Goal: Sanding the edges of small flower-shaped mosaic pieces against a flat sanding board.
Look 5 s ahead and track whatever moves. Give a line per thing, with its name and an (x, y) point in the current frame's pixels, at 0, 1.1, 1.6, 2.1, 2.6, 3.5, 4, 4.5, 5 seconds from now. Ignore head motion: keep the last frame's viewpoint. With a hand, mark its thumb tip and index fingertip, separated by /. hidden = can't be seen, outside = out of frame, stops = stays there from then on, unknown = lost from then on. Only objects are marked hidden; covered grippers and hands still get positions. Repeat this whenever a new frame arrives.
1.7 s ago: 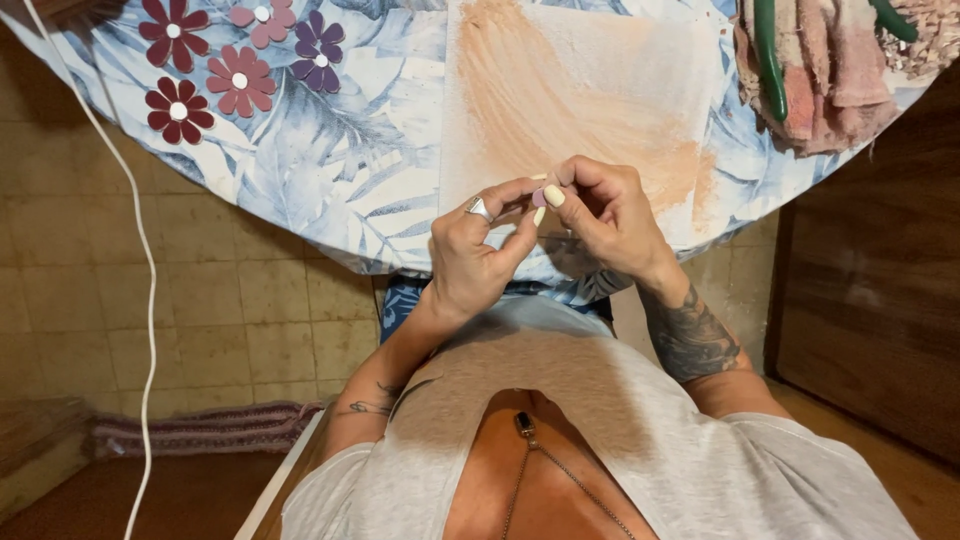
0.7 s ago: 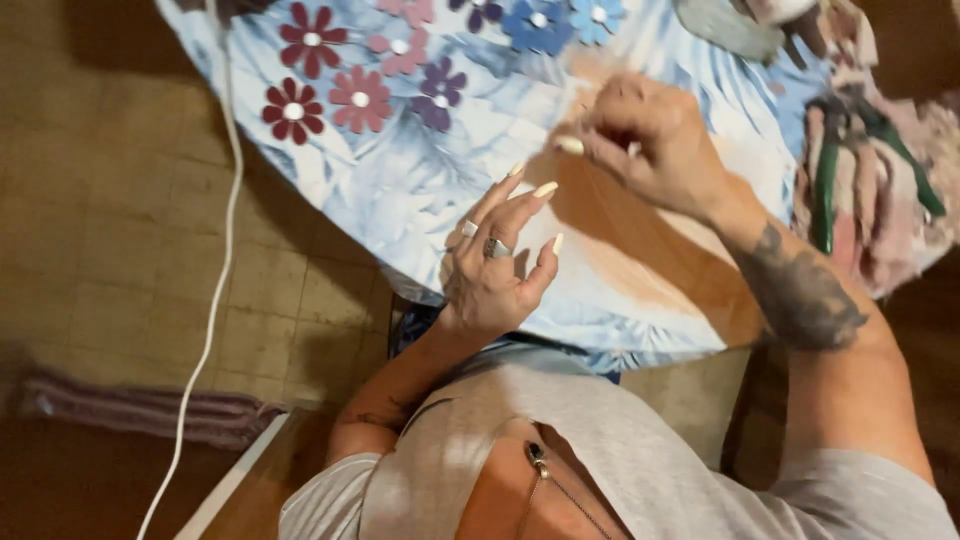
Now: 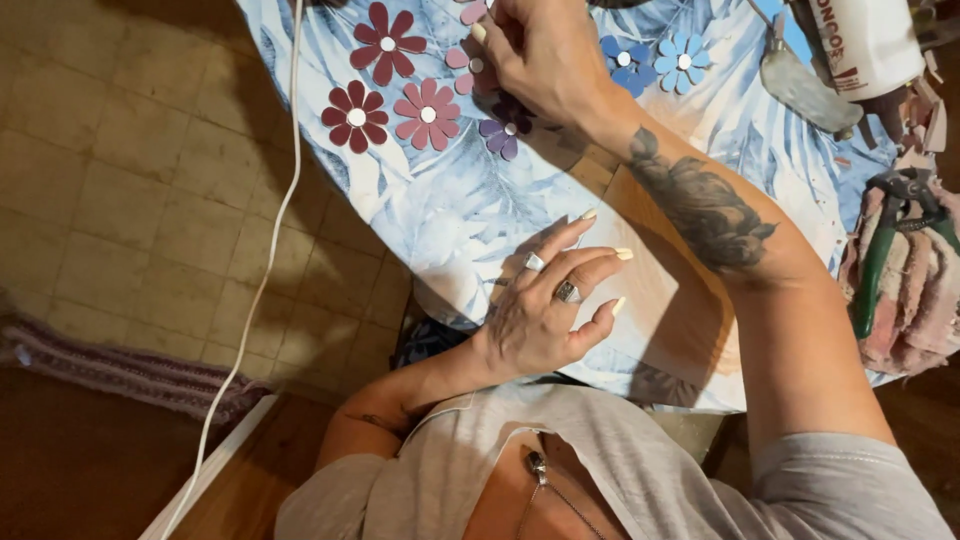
small mauve mosaic petal: (496, 57) (496, 57) (496, 57) (496, 57) (491, 53) (656, 229) (709, 315) (722, 344) (711, 338)
left hand: (614, 291)/(619, 262) (603, 282)/(615, 261) (601, 283)/(616, 259) (601, 283)/(617, 260) (605, 282)/(616, 261) (619, 303)/(605, 222) (683, 355)/(697, 277) (694, 369)/(735, 318) (693, 345)/(715, 335)
right hand: (478, 24)/(491, 59) (479, 39)/(481, 44) (482, 41)/(484, 49) (515, 55)/(499, 48) (508, 66)/(498, 51) (656, 231)/(666, 223) (772, 312)/(757, 319) (727, 332)/(716, 356) (719, 326)/(710, 346)

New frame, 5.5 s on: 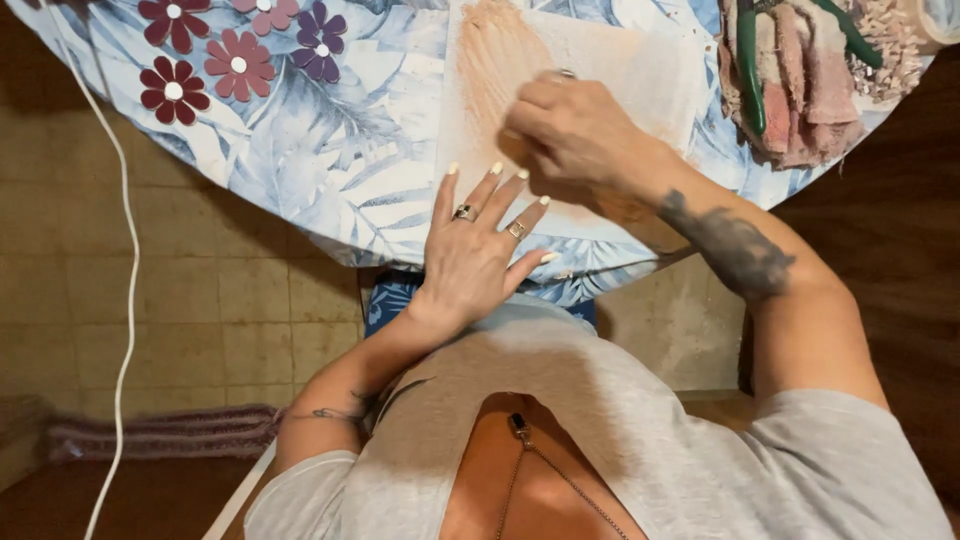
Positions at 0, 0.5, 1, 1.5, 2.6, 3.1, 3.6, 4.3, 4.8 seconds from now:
left hand: (547, 249)/(543, 204) (546, 265)/(544, 201) (552, 271)/(543, 201) (547, 278)/(541, 201) (545, 279)/(531, 207) (543, 280)/(529, 206) (547, 273)/(530, 206) (547, 288)/(531, 206) (549, 290)/(532, 204)
right hand: (512, 132)/(526, 136) (622, 149)/(621, 164) (628, 163)/(631, 161) (597, 141)/(588, 147) (603, 168)/(617, 164) (597, 150)/(594, 154) (581, 150)/(582, 165) (472, 18)/(486, 21) (539, 172)/(551, 164)

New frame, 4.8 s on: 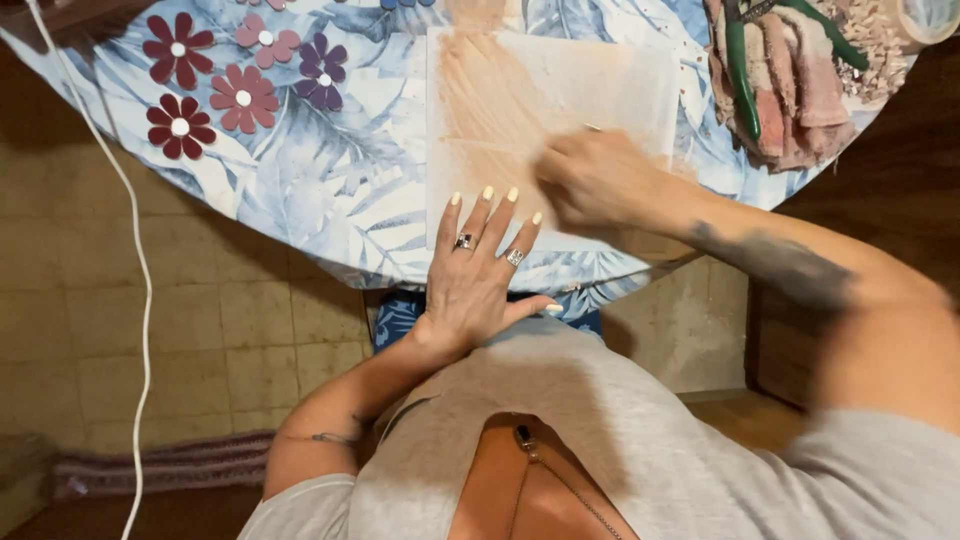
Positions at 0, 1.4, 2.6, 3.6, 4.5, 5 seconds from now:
left hand: (560, 303)/(539, 219) (573, 198)/(571, 176) (558, 285)/(539, 209) (554, 202)/(547, 145) (564, 258)/(552, 200) (550, 266)/(547, 203)
right hand: (543, 187)/(554, 179) (573, 173)/(579, 193) (623, 203)/(627, 197) (569, 164)/(571, 176) (623, 199)/(629, 195) (552, 165)/(565, 178)

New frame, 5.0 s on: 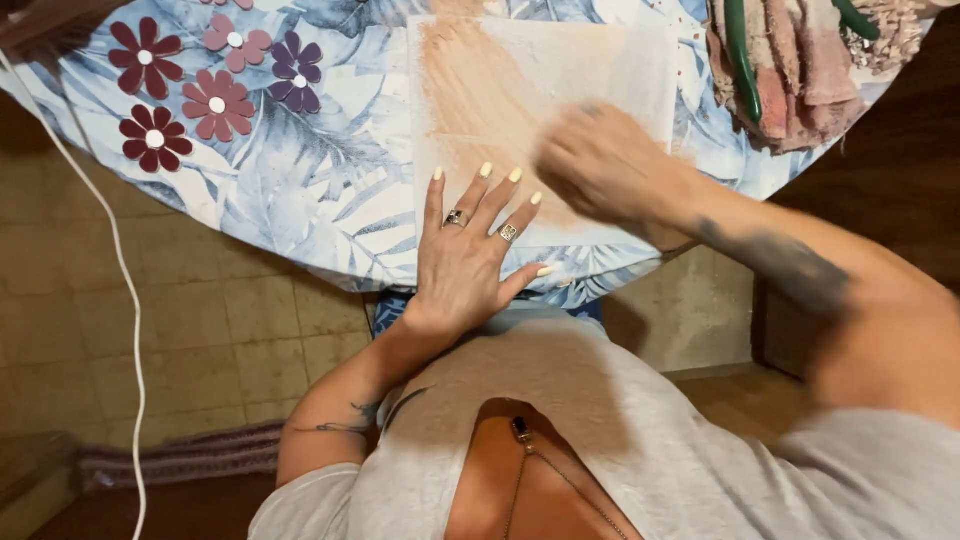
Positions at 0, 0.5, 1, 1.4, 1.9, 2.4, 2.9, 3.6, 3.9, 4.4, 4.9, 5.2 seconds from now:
left hand: (542, 266)/(537, 201) (545, 270)/(537, 199) (550, 268)/(538, 202) (551, 207)/(543, 146) (562, 207)/(566, 186) (545, 262)/(531, 208) (540, 275)/(528, 210) (543, 281)/(526, 206) (548, 239)/(534, 183) (558, 203)/(556, 181) (548, 256)/(534, 198) (541, 264)/(532, 198)
right hand: (540, 161)/(555, 174) (466, 38)/(480, 51) (663, 156)/(668, 150) (566, 167)/(569, 193) (571, 183)/(578, 207) (568, 191)/(576, 187) (596, 205)/(599, 197) (582, 216)/(585, 199) (587, 169)/(594, 170) (558, 187)/(574, 203) (592, 193)/(597, 189) (468, 44)/(470, 45)

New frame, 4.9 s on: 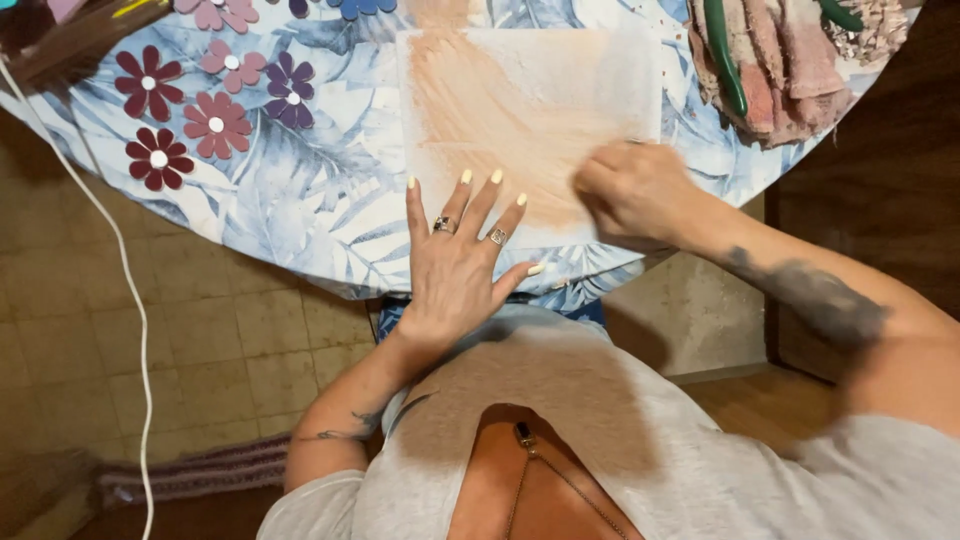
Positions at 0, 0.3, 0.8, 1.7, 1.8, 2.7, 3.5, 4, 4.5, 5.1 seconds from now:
left hand: (538, 257)/(522, 200) (533, 265)/(521, 201) (526, 243)/(513, 189) (541, 209)/(533, 173) (540, 225)/(529, 181) (536, 261)/(518, 200) (535, 267)/(517, 199) stops
right hand: (581, 194)/(587, 190) (453, 54)/(455, 55) (606, 170)/(600, 164) (545, 181)/(551, 196) (592, 184)/(591, 180) (620, 207)/(622, 200) (537, 191)/(544, 177) (620, 195)/(615, 193) (522, 147)/(529, 150) (596, 195)/(599, 190)

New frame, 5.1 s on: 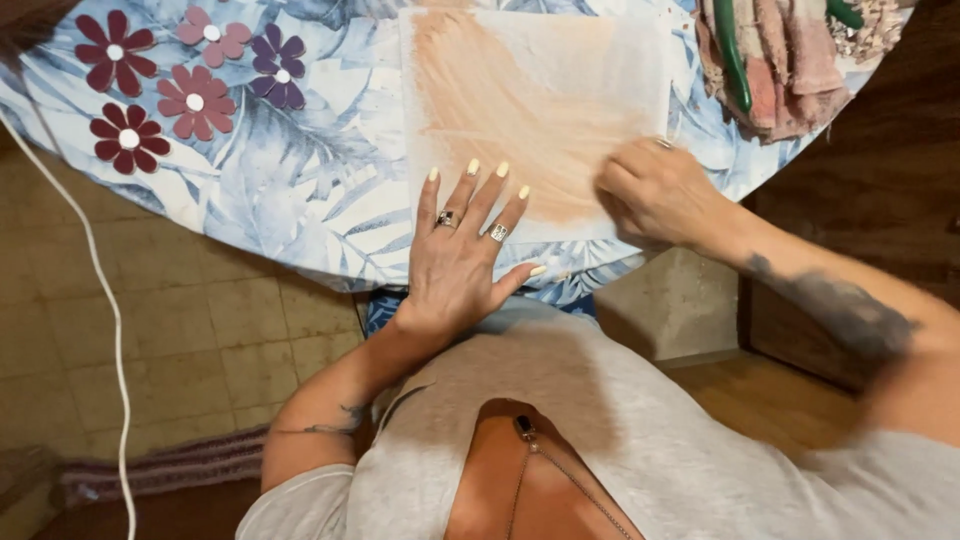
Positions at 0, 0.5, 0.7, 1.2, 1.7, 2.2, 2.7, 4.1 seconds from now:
left hand: (538, 264)/(526, 195) (542, 265)/(527, 196) (540, 265)/(525, 197) (536, 265)/(528, 193) (557, 236)/(543, 173) (560, 210)/(568, 176) (551, 238)/(543, 187) (555, 198)/(564, 163)
right hand: (602, 189)/(605, 183) (581, 190)/(585, 178) (662, 197)/(659, 188) (474, 59)/(490, 72) (597, 178)/(601, 191) (569, 180)/(577, 209) (628, 189)/(641, 192) (566, 171)/(571, 196)

